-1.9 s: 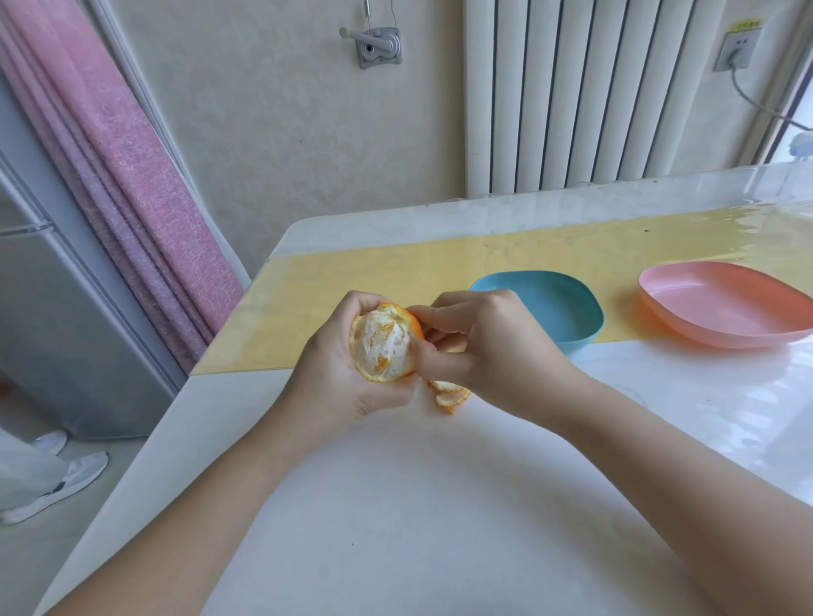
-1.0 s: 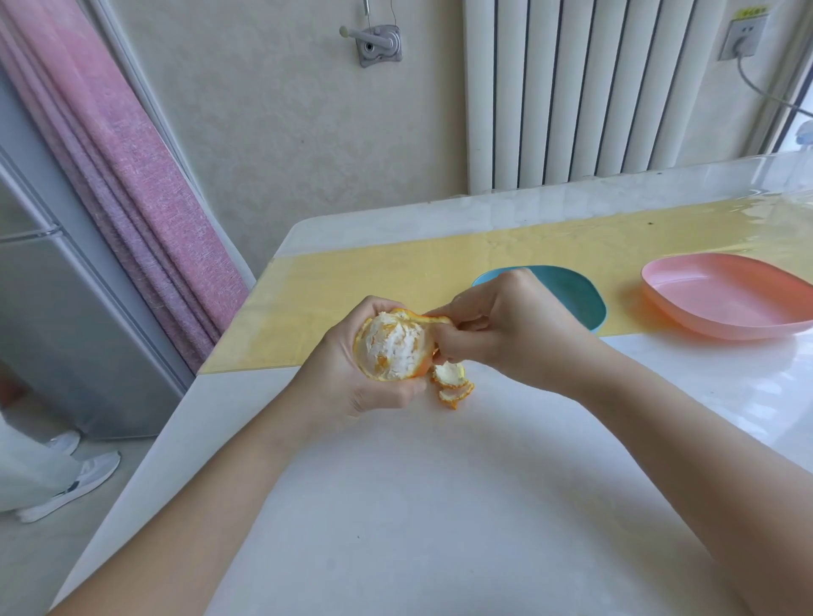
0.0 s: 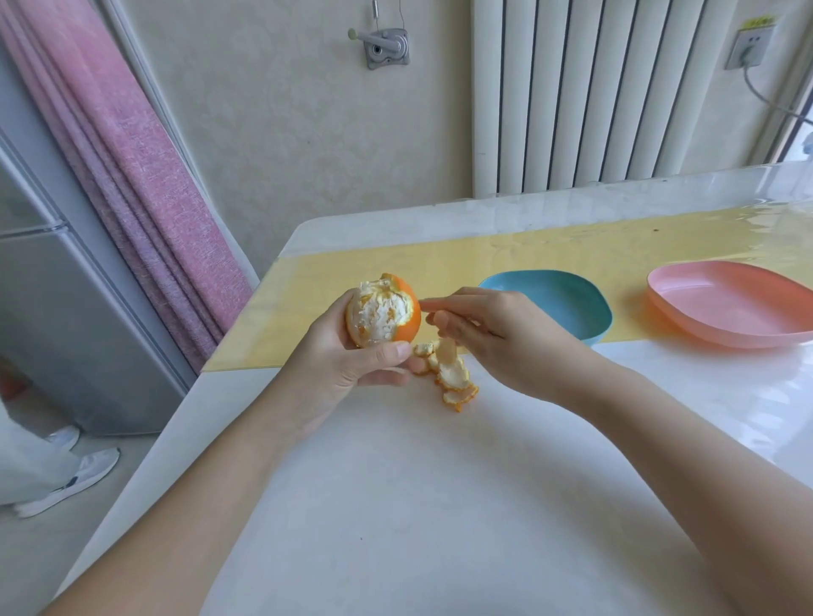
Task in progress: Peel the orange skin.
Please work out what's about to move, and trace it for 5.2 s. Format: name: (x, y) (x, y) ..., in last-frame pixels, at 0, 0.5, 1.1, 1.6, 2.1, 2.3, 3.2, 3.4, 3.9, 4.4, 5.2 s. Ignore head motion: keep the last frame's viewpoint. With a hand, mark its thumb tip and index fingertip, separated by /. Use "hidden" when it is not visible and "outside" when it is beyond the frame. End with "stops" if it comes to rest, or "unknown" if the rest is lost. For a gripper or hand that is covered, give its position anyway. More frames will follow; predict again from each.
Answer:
partly peeled orange: (382, 312) (395, 332) (399, 332) (394, 332) (403, 340) (402, 339) (396, 372) (386, 352) (366, 314) (395, 334) (401, 336)
left hand: (419, 359)/(407, 306) (447, 381)/(411, 314) (440, 373)/(407, 315) (440, 367)/(407, 318) (446, 378)/(416, 326) (444, 374)/(416, 328) unknown
right hand: (436, 312)/(410, 310) (409, 352)/(401, 316) (433, 329)/(454, 354) (413, 337)/(408, 339) (438, 343)/(454, 359) (442, 338)/(469, 356) (445, 333)/(472, 370) (477, 302)/(498, 330) (455, 341)/(437, 343) (409, 354)/(398, 288) (440, 322)/(446, 343)

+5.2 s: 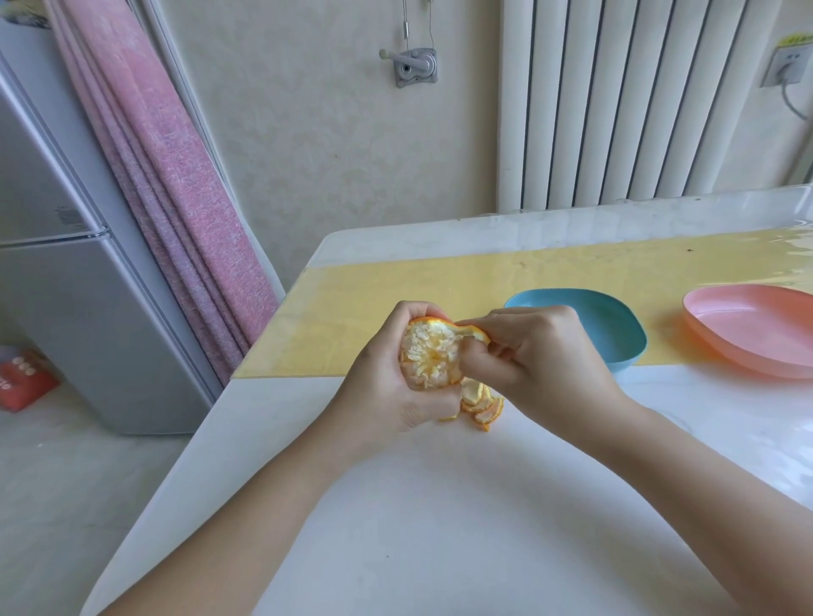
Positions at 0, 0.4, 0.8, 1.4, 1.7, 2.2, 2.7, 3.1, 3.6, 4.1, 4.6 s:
partly peeled orange: (432, 353) (436, 350) (410, 342) (436, 347) (446, 342) (437, 358) (437, 366) (429, 347) (428, 342) (426, 341) (404, 326)
left hand: (460, 397)/(454, 327) (474, 395)/(462, 324) (454, 376)/(427, 316) (461, 400)/(433, 297) (429, 327)/(471, 321) (446, 345)/(453, 364) (458, 362)/(448, 345) (439, 340)/(438, 321) (454, 343)/(440, 318) (456, 351)/(438, 315) (419, 311)/(424, 311)
right hand: (473, 341)/(477, 361) (483, 296)/(470, 325) (477, 357)/(461, 353) (428, 362)/(422, 318) (430, 355)/(436, 337) (447, 350)/(467, 372) (453, 369)/(455, 371) (456, 330)/(423, 325) (453, 345)/(433, 345) (464, 341)/(430, 324) (473, 318)/(454, 299)

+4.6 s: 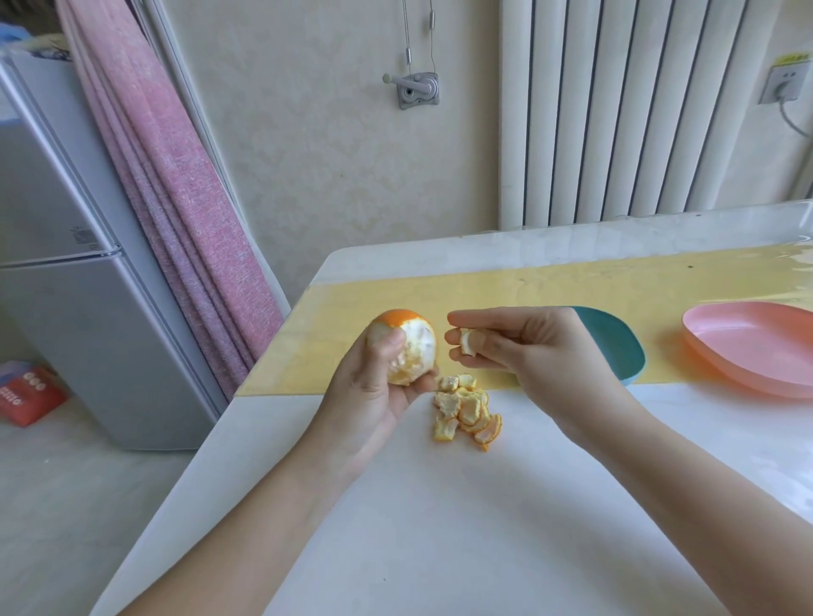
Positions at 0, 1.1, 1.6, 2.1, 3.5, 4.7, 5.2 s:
partly peeled orange: (401, 345) (421, 378) (422, 379) (420, 374) (416, 366) (419, 373) (421, 371)
left hand: (416, 332)/(422, 331) (457, 419)/(444, 356) (450, 416)/(451, 360) (452, 407)/(450, 350) (451, 409)/(421, 334) (441, 364)/(445, 366) (444, 368)/(448, 365)
right hand: (469, 338)/(451, 319) (429, 402)/(415, 344) (437, 394)/(435, 367) (440, 376)/(422, 346) (440, 382)/(432, 320) (442, 375)/(443, 372) (450, 368)/(437, 364)

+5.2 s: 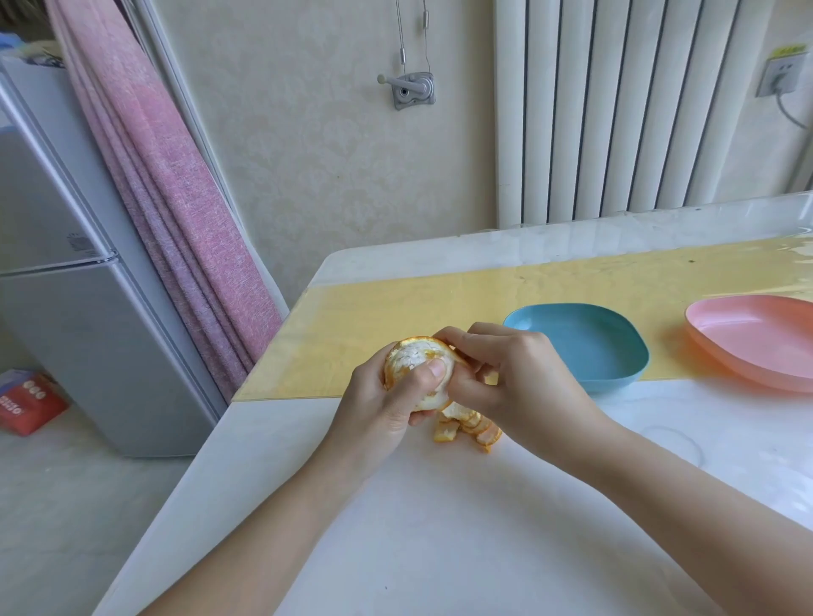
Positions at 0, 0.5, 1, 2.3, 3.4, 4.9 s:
partly peeled orange: (419, 372) (421, 369) (417, 366) (405, 346) (425, 370) (421, 365)
left hand: (443, 368)/(447, 365) (447, 366)/(454, 359) (440, 364)/(459, 354) (418, 341)/(424, 349) (455, 391)/(447, 368) (436, 389)/(449, 358)
right hand: (450, 368)/(435, 365) (458, 361)/(422, 353) (449, 361)/(421, 341) (435, 384)/(436, 299) (452, 364)/(432, 353) (440, 371)/(420, 312)

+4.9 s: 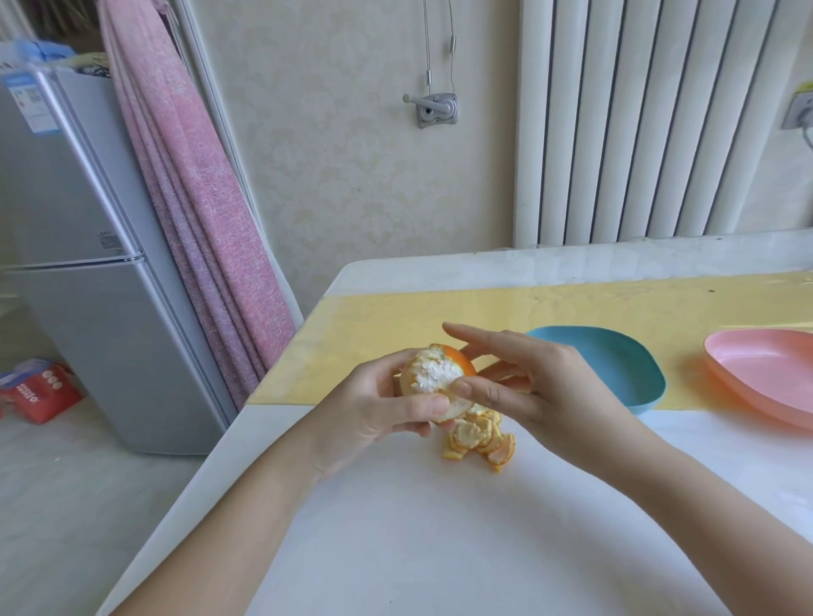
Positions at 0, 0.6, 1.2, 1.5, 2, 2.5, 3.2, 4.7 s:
partly peeled orange: (437, 380) (431, 387) (439, 387) (441, 388) (444, 395) (458, 399) (422, 359) (449, 378)
left hand: (451, 405)/(464, 375) (452, 385)/(459, 374) (467, 389)/(468, 369) (466, 391)/(469, 368) (469, 398)/(477, 374) (474, 402)/(487, 381) (447, 384)/(435, 343) (478, 417)/(457, 348)
right hand: (456, 387)/(438, 328) (456, 399)/(430, 364) (458, 388)/(437, 369) (470, 381)/(441, 370) (484, 378)/(445, 367) (505, 366)/(486, 375) (472, 352)/(453, 323) (481, 381)/(440, 366)

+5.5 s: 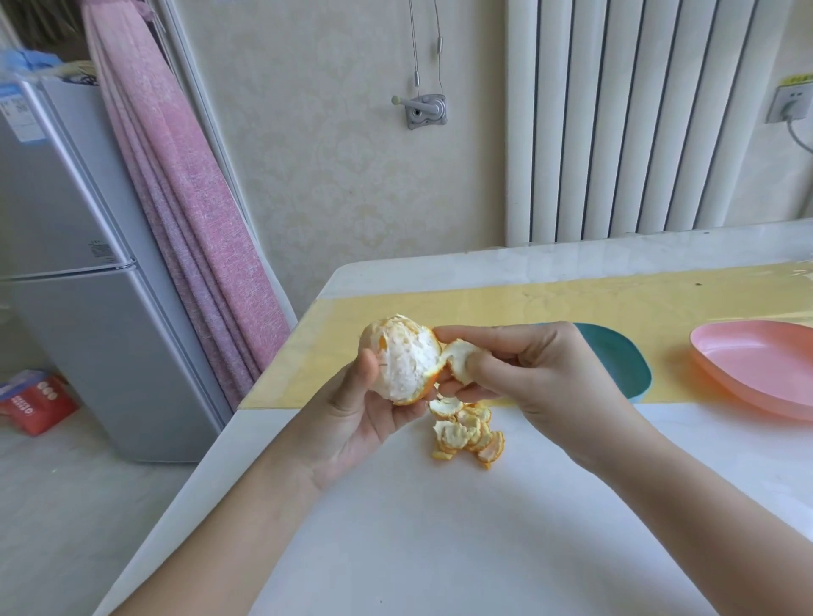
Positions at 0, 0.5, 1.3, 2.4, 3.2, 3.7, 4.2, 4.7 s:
partly peeled orange: (400, 359) (407, 361) (419, 371) (425, 376) (434, 388) (398, 359) (422, 361) (418, 370)
left hand: (379, 360)/(442, 341) (378, 379)/(453, 357) (415, 390)/(437, 370) (447, 364)/(457, 373) (452, 397)/(460, 389) (384, 349)/(435, 340) (409, 336)/(438, 347) (438, 369)/(452, 363)
right hand: (467, 363)/(433, 342) (464, 351)/(455, 350) (443, 356)/(432, 340) (456, 371)/(477, 393) (472, 383)/(457, 395) (480, 357)/(465, 341) (425, 377)/(429, 342) (433, 375)/(441, 376)

